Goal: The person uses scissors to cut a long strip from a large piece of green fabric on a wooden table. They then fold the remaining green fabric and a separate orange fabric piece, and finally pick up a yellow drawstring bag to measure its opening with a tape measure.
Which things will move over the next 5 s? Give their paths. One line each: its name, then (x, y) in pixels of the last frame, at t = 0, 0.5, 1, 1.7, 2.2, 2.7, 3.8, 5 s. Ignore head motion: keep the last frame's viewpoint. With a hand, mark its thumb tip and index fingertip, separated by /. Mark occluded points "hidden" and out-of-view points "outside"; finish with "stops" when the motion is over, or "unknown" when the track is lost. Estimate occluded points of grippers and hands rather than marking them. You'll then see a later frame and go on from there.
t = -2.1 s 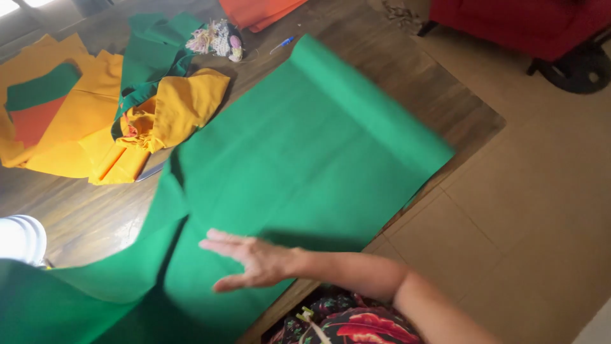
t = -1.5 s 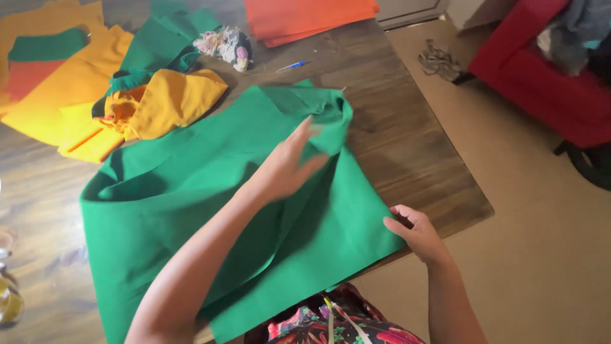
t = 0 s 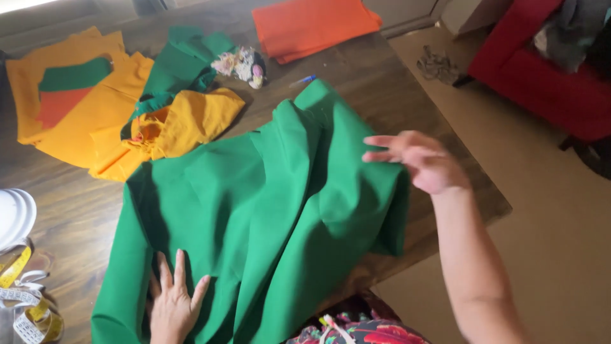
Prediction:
large green fabric: (253, 220) (227, 255) (198, 270) (247, 246) (252, 221) (266, 218) (268, 226) (246, 227)
left hand: (208, 281)/(180, 252) (193, 291)/(167, 258) (190, 292)/(168, 265) (192, 292)/(165, 261) (171, 277)/(136, 262) (170, 283)/(135, 260) (124, 290)/(99, 262) (92, 268)/(72, 266)
right hand: (409, 156)/(404, 160) (292, 220)/(289, 201) (258, 283)/(254, 238) (400, 112)/(409, 113) (415, 204)/(425, 197) (440, 180)/(428, 175) (244, 274)/(229, 270) (389, 200)/(398, 203)

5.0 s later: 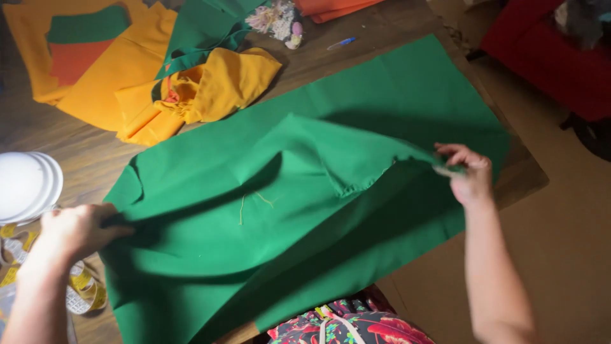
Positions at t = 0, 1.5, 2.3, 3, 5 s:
large green fabric: (296, 191) (336, 159) (326, 182) (328, 178) (315, 185)
loose yellow thread: (250, 199) (250, 199) (250, 199) (330, 147) hidden
left hand: (134, 231)/(112, 230) (151, 182)/(140, 172) (152, 222)/(139, 232) (152, 234)/(148, 240) (164, 282)/(158, 298)
right hand: (439, 166)/(451, 168) (433, 47)/(438, 51) (412, 73)/(424, 55) (353, 141)/(359, 140) (511, 148)/(515, 147)

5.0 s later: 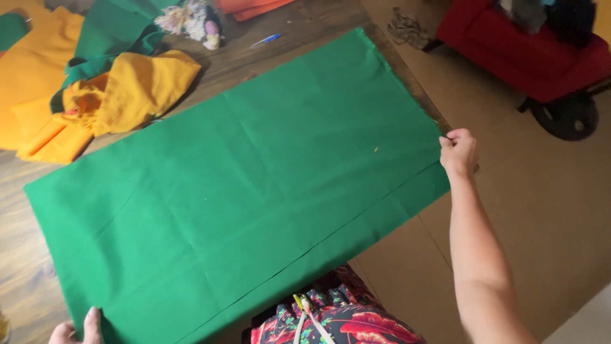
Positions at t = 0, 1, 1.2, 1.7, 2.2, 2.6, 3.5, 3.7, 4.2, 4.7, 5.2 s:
large green fabric: (248, 191) (301, 155) (304, 157) (301, 161) (314, 160) (315, 159) (317, 147) (317, 143) (336, 188) (333, 214) (319, 190)
left hand: (93, 306)/(89, 322) (383, 133)/(380, 128) (355, 153)/(354, 143) (280, 191)/(254, 167) (259, 186)/(240, 171) (278, 189)/(250, 165) (262, 118)/(238, 100) (248, 174)/(254, 154) (278, 294)/(295, 249) (302, 302)/(296, 280) (241, 216)/(250, 225)
right hand: (443, 139)/(447, 137) (430, 169)/(397, 164) (385, 170)/(396, 164) (351, 105)/(359, 101) (375, 111)/(379, 114) (361, 98)/(368, 87) (309, 87)/(312, 61) (341, 119)/(330, 93) (455, 185)/(421, 191) (444, 206)/(427, 214) (392, 148)/(391, 135)

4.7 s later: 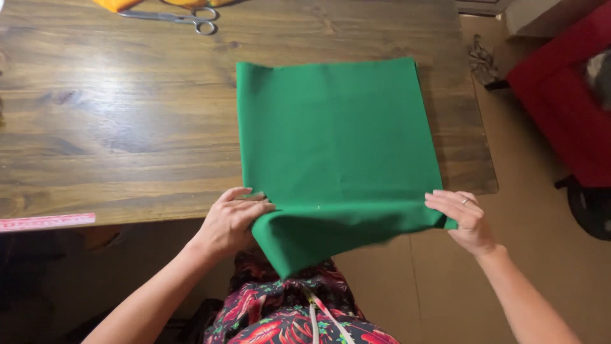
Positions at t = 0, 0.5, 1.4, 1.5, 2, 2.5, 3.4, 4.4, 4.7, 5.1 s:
large green fabric: (336, 158) (335, 123) (331, 116) (332, 111) (342, 104) (335, 105) (313, 93) (244, 81) stops
blue seam ripper: outside outside outside outside outside outside outside (151, 33) outside outside
left hand: (270, 230)/(274, 207) (250, 119)/(253, 136) (235, 94)/(233, 96) (237, 86)/(239, 85) (253, 77)/(233, 63) (251, 126)/(224, 127) (356, 151)/(344, 112) outside outside outside
right hand: (445, 207)/(426, 205) (418, 134)/(422, 124) (412, 137)/(421, 141) (400, 131)/(417, 120) (403, 111)/(426, 93) (309, 148)/(324, 107) (357, 119)/(376, 95) (154, 35)/(151, 29) outside outside

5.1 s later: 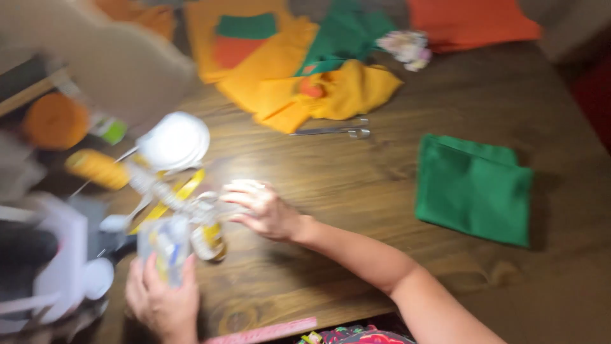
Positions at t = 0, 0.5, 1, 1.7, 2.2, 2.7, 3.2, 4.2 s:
large green fabric: (474, 188) (511, 159) outside (466, 52) stops
folded orange fabric: (470, 23) (470, 23) (470, 23) (484, 17) (530, 93) (513, 174) (444, 220) (428, 244)
metal scissors: (339, 130) (339, 130) (339, 130) (339, 130) (339, 130) (339, 130) (339, 130) (328, 139)
clear plastic box: (164, 248) hidden hidden (163, 267) stops
left hand: (190, 256)/(154, 255) (382, 236)/(355, 200) (401, 215)/(379, 181) (404, 212)/(376, 182) (406, 213)/(383, 181) (533, 234)/(516, 193) (428, 254)/(423, 247) (366, 206)/(347, 170)
right hand: (231, 220)/(223, 200) (475, 195)/(479, 171) outside (458, 41)/(453, 20) (526, 112)/(507, 101) (482, 156)/(470, 136) (435, 195)/(421, 166) (342, 147)/(339, 134)

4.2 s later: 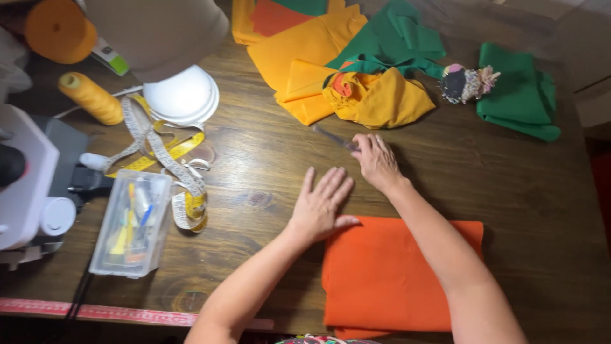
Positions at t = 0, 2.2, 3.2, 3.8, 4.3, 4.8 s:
metal scissors: (342, 141) (464, 184) stops
yellow drawstring bag: (380, 98) (380, 98) (354, 202) (274, 238) (273, 252) (294, 270)
yellow and white tape measure: (167, 158) (167, 158) (167, 158) (167, 158) (167, 158) (170, 171)
left hand: (360, 223)/(352, 181) (265, 251)/(251, 237) (316, 242)/(306, 224) (215, 271)/(207, 282) (270, 293)/(259, 266) (245, 245)/(233, 233)
right hand: (353, 154)/(354, 140) (417, 79)/(407, 51) (316, 233)/(331, 205) (279, 251)/(283, 248) (181, 154)/(184, 143) (183, 150)/(183, 147)

